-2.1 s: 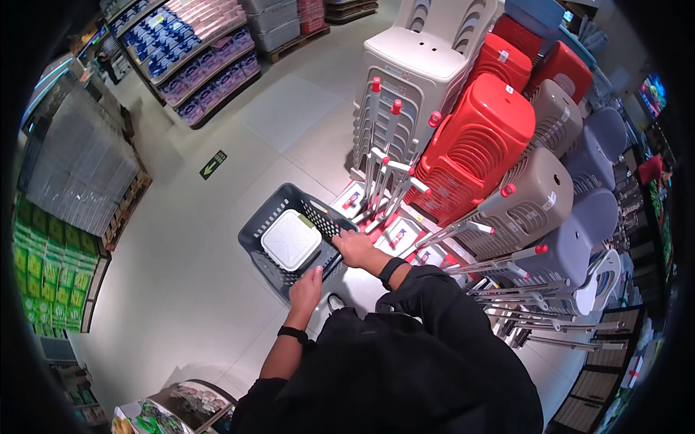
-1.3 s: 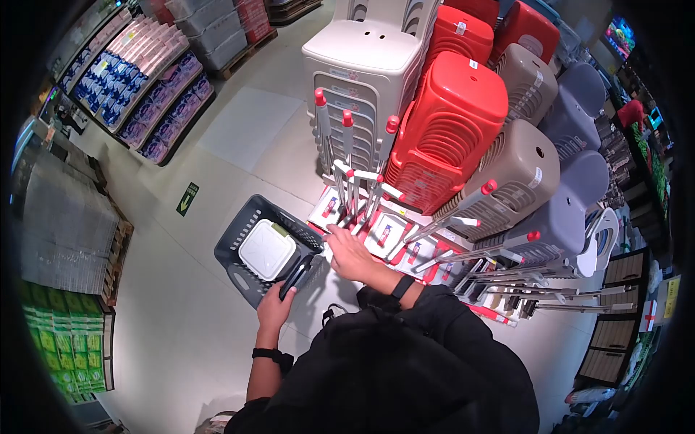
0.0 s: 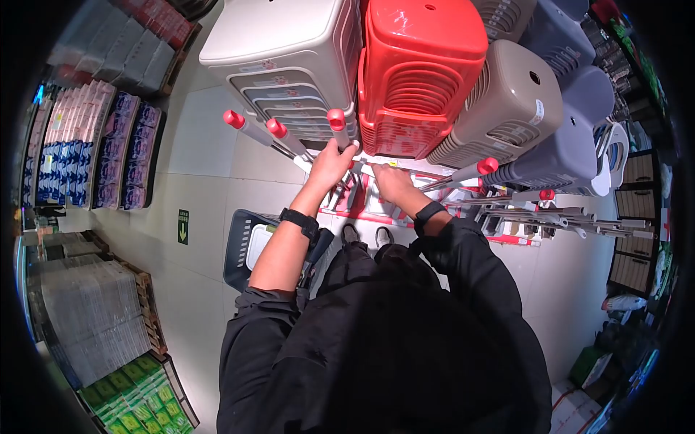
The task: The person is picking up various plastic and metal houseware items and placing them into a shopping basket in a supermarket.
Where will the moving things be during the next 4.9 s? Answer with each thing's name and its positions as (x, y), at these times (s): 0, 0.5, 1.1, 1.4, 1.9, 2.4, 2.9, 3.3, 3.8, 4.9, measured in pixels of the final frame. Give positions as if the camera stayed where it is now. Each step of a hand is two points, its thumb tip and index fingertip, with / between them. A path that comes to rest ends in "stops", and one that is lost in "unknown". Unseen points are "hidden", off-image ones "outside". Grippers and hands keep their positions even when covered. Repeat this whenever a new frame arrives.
mop with red-tipped metal handle: (307, 158) (307, 158) (315, 162) (315, 162) (315, 166) stops
mop with red-tipped metal handle: (282, 150) (282, 150) (282, 150) (282, 150) (282, 150) (282, 150) (282, 150) (291, 155) (290, 154) (291, 163)
left hand: (357, 141)/(343, 144) (350, 161)/(324, 137) (316, 151)/(304, 146) (312, 148)/(303, 151) (312, 152)/(302, 154) (318, 151)/(309, 154) (269, 146)/(241, 134) (283, 143)/(278, 141) (289, 150)/(272, 138) (296, 318)/(261, 311)
right hand: (379, 176)/(378, 168) (371, 178)/(381, 150) (340, 186)/(332, 159) (341, 172)/(337, 157) (355, 177)/(351, 165) (356, 173)/(348, 161) (314, 187)/(323, 170) (315, 180)/(323, 174) (314, 184)/(322, 168) (305, 292)/(297, 283)

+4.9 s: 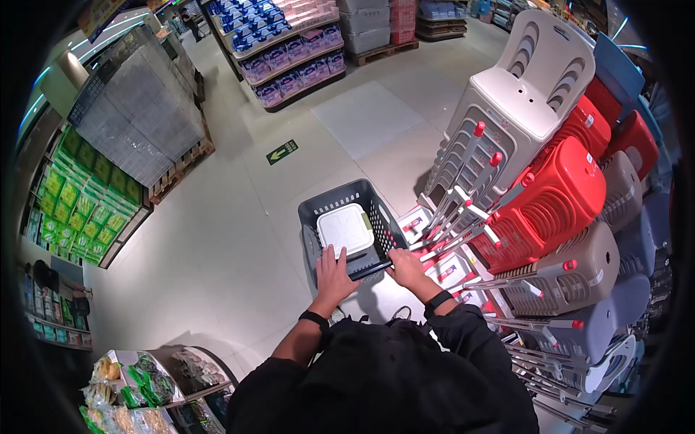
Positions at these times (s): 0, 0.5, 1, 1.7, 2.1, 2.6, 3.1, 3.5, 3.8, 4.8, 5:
dark gray wheeled shopping basket: (350, 230) (332, 221) (338, 203) (359, 178) (357, 163) (350, 155) (345, 182) (336, 193) (336, 191) (314, 167) (309, 160)
left hand: (359, 279)/(343, 247) (343, 267)/(329, 232) (336, 237)/(325, 216) (341, 205)/(326, 181) (334, 201)/(335, 181) (331, 193)/(325, 189) (327, 228)/(320, 225) (327, 252)/(322, 245) (333, 245)/(330, 210) (308, 214)/(305, 183) (302, 207)/(303, 178)
right hand: (388, 267)/(392, 255) (351, 271)/(369, 234) (351, 238)/(367, 222) (350, 220)/(366, 199) (357, 204)/(363, 188) (354, 199)/(357, 189) (353, 230)/(355, 220) (355, 243)/(354, 221) (361, 235)/(360, 211) (335, 210)/(337, 202) (328, 207)/(331, 200)

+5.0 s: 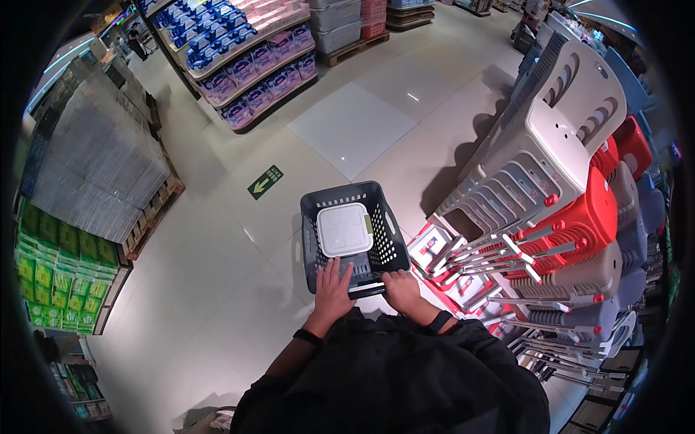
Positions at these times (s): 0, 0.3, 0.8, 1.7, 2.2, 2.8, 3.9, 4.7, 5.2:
dark gray wheeled shopping basket: (351, 234) (339, 214) (350, 185) (366, 142) (390, 126) (408, 98) (442, 77) (462, 64) (471, 60)
left hand: (355, 294)/(350, 262) (344, 272)/(337, 238) (326, 237)/(325, 205) (339, 183)/(349, 154) (354, 159)/(363, 145) (384, 138)/(400, 118) (422, 102)/(432, 87) (439, 85)/(446, 69) (447, 78)/(455, 63)
right hand: (386, 287)/(388, 279) (368, 277)/(369, 243) (350, 251)/(355, 239) (358, 198)/(363, 187) (368, 172)/(379, 158) (403, 142)/(411, 135) (433, 113)/(439, 108) (453, 88)/(456, 85) (463, 78)/(466, 75)

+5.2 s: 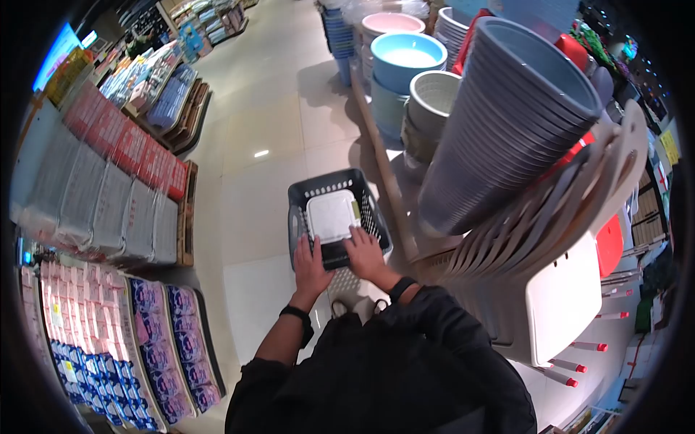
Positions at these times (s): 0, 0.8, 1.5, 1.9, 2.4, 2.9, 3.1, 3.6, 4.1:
dark gray wheeled shopping basket: (337, 219) (334, 189) (328, 172) (323, 178) stops
lavender perforated plastic basket: (534, 74) (534, 74) (534, 74) (534, 74) (539, 72) (532, 43) (530, 40) (530, 24) outside
left hand: (333, 268)/(316, 235) (326, 209)/(321, 184) (349, 152)/(348, 137) (412, 56)/(430, 62) (469, 49)/(489, 63) (474, 18)/(490, 15) (477, 21)/(499, 15) (478, 13)/(500, 4) outside
right hand: (352, 251)/(350, 241) (344, 199)/(344, 189) (370, 161)/(382, 152) (512, 154)/(538, 159) (535, 125)/(570, 155) (520, 92)/(558, 86) (523, 84)/(570, 81) (532, 72)/(578, 82) outside

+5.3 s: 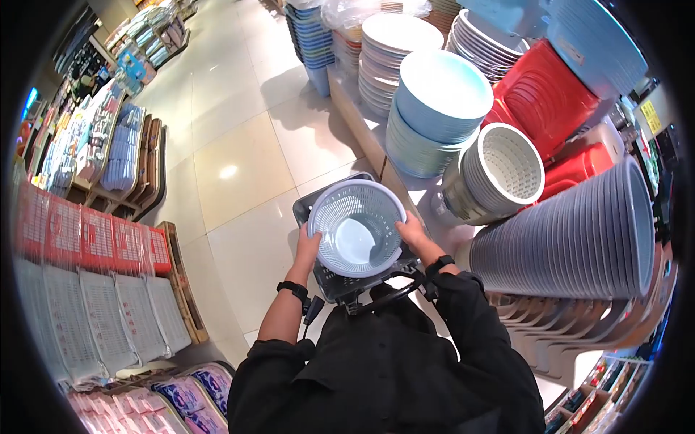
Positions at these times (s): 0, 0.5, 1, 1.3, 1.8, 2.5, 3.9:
dark gray wheeled shopping basket: (354, 244) (354, 244) (354, 244) (345, 237) (331, 187) (317, 146) (302, 103)
lavender perforated plastic basket: (356, 228) (351, 219) (339, 218) (279, 80) stops
left hand: (319, 228)/(313, 217) (337, 281)/(330, 280) (385, 313)/(382, 303) (384, 293)/(372, 291) (351, 216)/(340, 215) (321, 159)/(311, 158) (303, 112)/(294, 114)
right hand: (395, 219)/(397, 211) (378, 214)/(379, 207) (366, 215)/(367, 211) (366, 211)/(375, 206) (368, 217)/(368, 201) (339, 150)/(339, 145) (318, 106)/(319, 104)

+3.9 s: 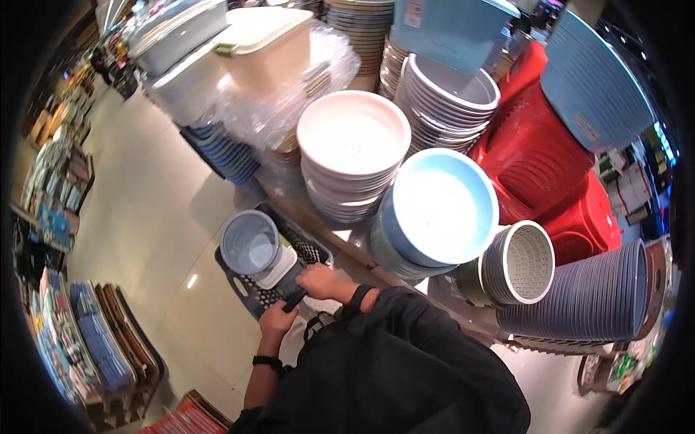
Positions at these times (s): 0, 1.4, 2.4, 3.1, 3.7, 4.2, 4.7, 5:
dark gray wheeled shopping basket: (269, 263) (227, 222) (216, 203) (216, 203) (200, 218) (181, 198) (169, 193) (160, 188)
left hand: (298, 305)/(285, 305) (248, 257)/(241, 252) (291, 140)/(291, 137) (269, 168)/(263, 160) (232, 253)/(231, 254) (214, 226)/(212, 227) (193, 216)/(190, 218) (179, 211)/(178, 211)
right hand: (307, 286)/(307, 282) (255, 235)/(252, 229) (379, 117)/(391, 110) (329, 107)/(333, 94) (243, 234)/(241, 231) (208, 197)/(205, 194) (199, 200)/(198, 197) (185, 196)/(185, 193)

